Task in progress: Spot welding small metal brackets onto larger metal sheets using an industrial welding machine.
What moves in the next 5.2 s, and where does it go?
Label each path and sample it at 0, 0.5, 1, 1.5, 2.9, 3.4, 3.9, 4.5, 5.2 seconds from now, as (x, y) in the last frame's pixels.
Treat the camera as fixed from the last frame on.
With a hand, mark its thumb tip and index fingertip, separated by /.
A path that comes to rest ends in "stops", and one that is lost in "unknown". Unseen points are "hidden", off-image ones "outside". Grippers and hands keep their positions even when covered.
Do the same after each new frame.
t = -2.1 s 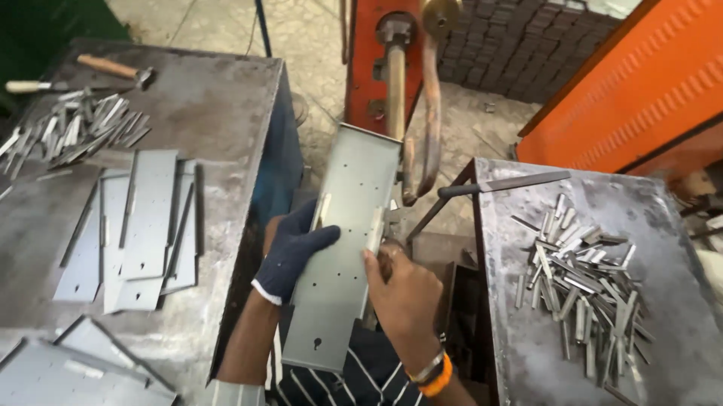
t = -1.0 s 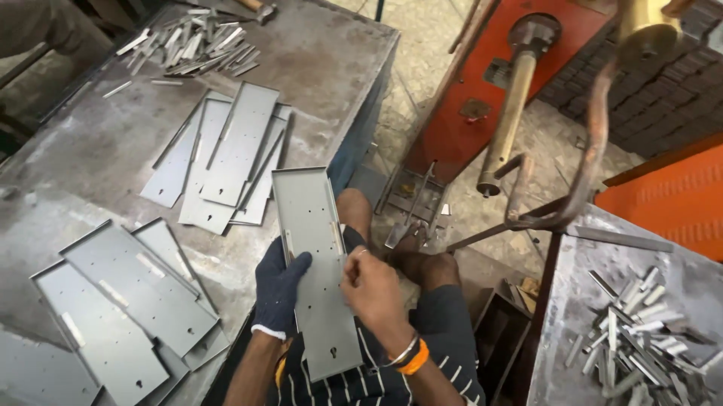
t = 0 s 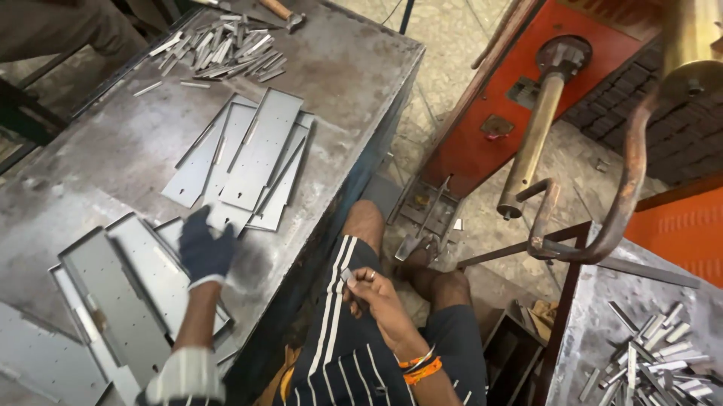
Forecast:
grey perforated metal sheet: (261, 149) (266, 154) (268, 168) (288, 157) (454, 310) (439, 305) (440, 299) (476, 293) (490, 300)
small flat metal strip: (348, 277) (367, 274) (364, 275) (381, 268) (543, 337) (484, 303) (489, 319) (541, 317) (555, 310)
small metal bracket: hidden hidden hidden hidden hidden (475, 307) (504, 297) (542, 285) (555, 284)
left hand: (233, 226)/(209, 206) (276, 198)/(271, 189) (280, 202)/(233, 155) (279, 167)/(278, 161) (456, 297)/(461, 297) (446, 302)/(450, 297) (446, 302)/(449, 297) (488, 309)/(485, 276) (507, 294)/(506, 271)
right hand: (352, 280)/(350, 282) (369, 275)/(368, 276) (367, 277)/(365, 278) (384, 272)/(381, 272) (534, 338)/(544, 330) (492, 305)/(494, 303) (485, 312)/(497, 304) (533, 307)/(555, 284) (550, 297)/(562, 284)

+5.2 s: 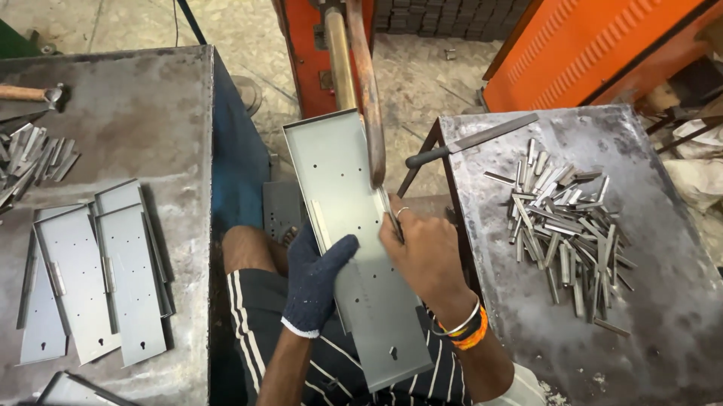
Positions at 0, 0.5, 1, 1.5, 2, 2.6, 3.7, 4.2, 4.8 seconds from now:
grey perforated metal sheet: (356, 250) (356, 255) (319, 212) (315, 187) (312, 214) (299, 295) (242, 331) (129, 400) outside
small flat metal strip: (396, 228) (394, 227) hidden hidden hidden hidden (294, 258) (255, 287) (236, 324)
small metal bracket: (384, 206) (382, 203) (369, 190) (373, 189) (372, 195) (368, 209) (274, 238) (164, 335) hidden
left hand: (351, 241)/(346, 220) (350, 240)/(349, 226) (330, 182)/(329, 163) (334, 166)/(326, 132) (331, 181)/(321, 145) (323, 209)/(322, 183) (238, 247)/(217, 226) (134, 365)/(127, 364) outside
right hand: (384, 220)/(392, 202) (383, 220)/(389, 205) (372, 226)/(380, 181) (369, 219)/(385, 179) (370, 231)/(386, 189) (367, 257)/(376, 219) (288, 254)/(295, 262) (253, 294)/(256, 292) (239, 331)/(241, 328)

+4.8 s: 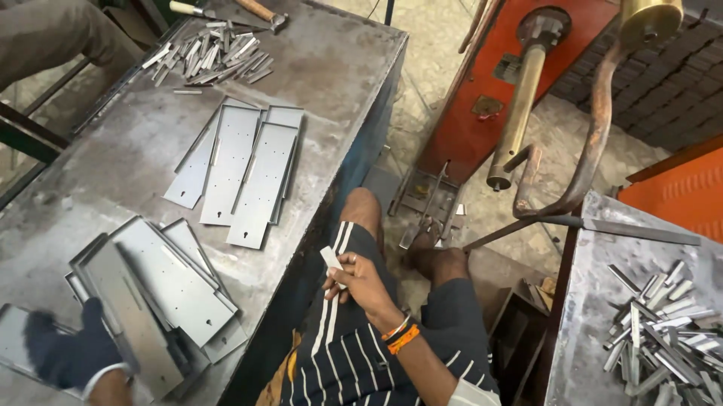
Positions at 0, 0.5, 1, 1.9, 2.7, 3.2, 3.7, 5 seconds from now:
grey perforated metal sheet: (262, 186) (256, 184) (254, 174) (459, 298) (460, 293) (472, 291) (445, 278) (486, 264)
small flat metal strip: (332, 263) (348, 260) (369, 252) (577, 320) (641, 319) (524, 288) (499, 278) (530, 263)
small metal bracket: hidden hidden hidden hidden hidden hidden (473, 274) (530, 234)
left hand: (102, 306)/(54, 319) (277, 201)/(226, 171) (279, 199)/(218, 162) (458, 269)/(458, 266) (460, 261)/(460, 260) (471, 272)/(471, 268) (448, 272)/(445, 264) (491, 252)/(486, 235)
right hand: (332, 270)/(332, 268) (348, 266)/(348, 265) (368, 257)/(367, 255) (565, 307)/(562, 320) (633, 321)/(648, 327) (527, 300)/(522, 293) (494, 272)/(497, 271) (524, 251)/(539, 236)

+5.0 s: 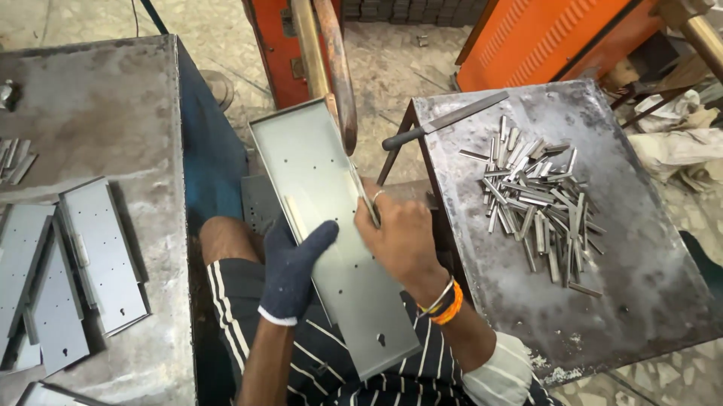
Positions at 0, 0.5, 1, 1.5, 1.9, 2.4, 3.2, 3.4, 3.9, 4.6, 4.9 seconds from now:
grey perforated metal sheet: (336, 237) (336, 227) (339, 231) (338, 227) (320, 184) (313, 171) (281, 228) (236, 268) outside outside outside
grey perforated metal sheet: (104, 255) (104, 255) (104, 255) (104, 255) (104, 255) (104, 255) (104, 255) (104, 255) (104, 255) (106, 260) (140, 261)
small flat metal strip: (372, 212) (371, 204) (373, 205) (373, 205) (368, 209) hidden hidden hidden (243, 295) (231, 297) (240, 292)
small metal bracket: (358, 187) (360, 183) (361, 187) (362, 183) (354, 175) (354, 175) (331, 201) (294, 211) hidden hidden hidden
left hand: (331, 226)/(325, 209) (328, 216)/(322, 195) (331, 215)/(326, 194) (328, 210)/(322, 185) (313, 161)/(312, 142) (317, 147)/(318, 128) (291, 202)/(290, 180) (261, 234)/(260, 218) (79, 399)/(73, 401) (150, 267)/(125, 260) (171, 275)/(171, 271)
right hand: (360, 205)/(368, 184) (359, 197)/(365, 177) (361, 200)/(367, 177) (360, 197)/(372, 176) (358, 206)/(366, 168) (353, 197)/(361, 154) (332, 238)/(339, 197) (292, 229)/(313, 229) (240, 298)/(260, 298) (232, 300)/(250, 300) (238, 295)/(256, 294)

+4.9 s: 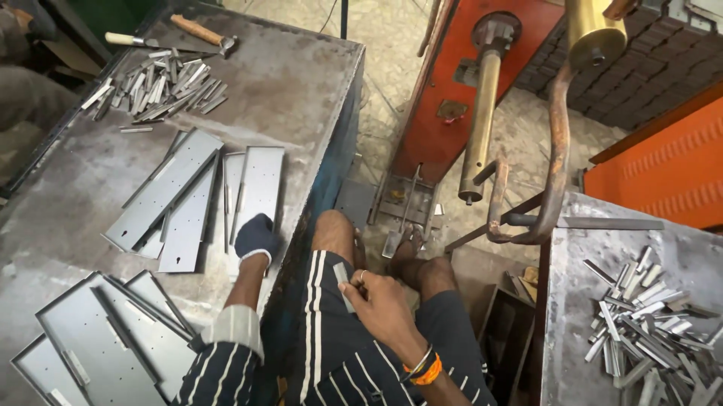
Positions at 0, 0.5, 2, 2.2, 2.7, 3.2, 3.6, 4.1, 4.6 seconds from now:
grey perforated metal sheet: (258, 209) (255, 210) (436, 270) (444, 273) (456, 292) (470, 307) (470, 307) (459, 309) (443, 308)
small flat metal strip: (343, 283) (359, 280) hidden hidden hidden hidden hidden (481, 312) (492, 314)
small metal bracket: hidden hidden hidden hidden hidden hidden (586, 324) (469, 290) (461, 297)
left hand: (271, 231)/(271, 227) (279, 232)/(228, 197) (428, 247)/(428, 242) (435, 247)/(435, 246) (447, 266)/(448, 263) (463, 283)/(464, 282) (463, 282)/(464, 281) (453, 295)/(452, 289) (434, 300)/(435, 292)
right hand: (342, 285)/(355, 292) (358, 283)/(371, 292) (583, 333)/(616, 340) (591, 343)/(605, 339) (599, 335)/(610, 343) (590, 331)/(605, 337) (579, 333)/(585, 325) (477, 313)/(484, 307) (466, 310)/(467, 300)

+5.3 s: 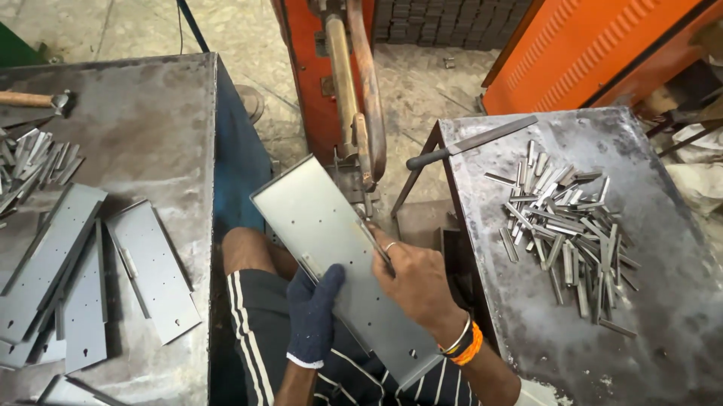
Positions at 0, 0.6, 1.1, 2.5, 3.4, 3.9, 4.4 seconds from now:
grey perforated metal sheet: (345, 271) (362, 242) (364, 243) (339, 205) (157, 373) outside outside
small flat metal strip: (385, 261) (398, 228) (399, 228) hidden (230, 316) (236, 323) (254, 310)
small metal bracket: (368, 236) (383, 201) (387, 204) (377, 200) hidden hidden hidden
left hand: (336, 272)/(337, 260) (354, 243)/(348, 224) (355, 241)/(352, 220) (338, 192)/(331, 161) (166, 354)/(147, 345) outside (202, 286)/(125, 290)
right hand: (374, 254)/(373, 228) (386, 221)/(393, 206) (387, 222)/(397, 225) (381, 234)/(389, 205) (237, 324)/(253, 322) (242, 328)/(253, 330) (262, 315)/(272, 318)

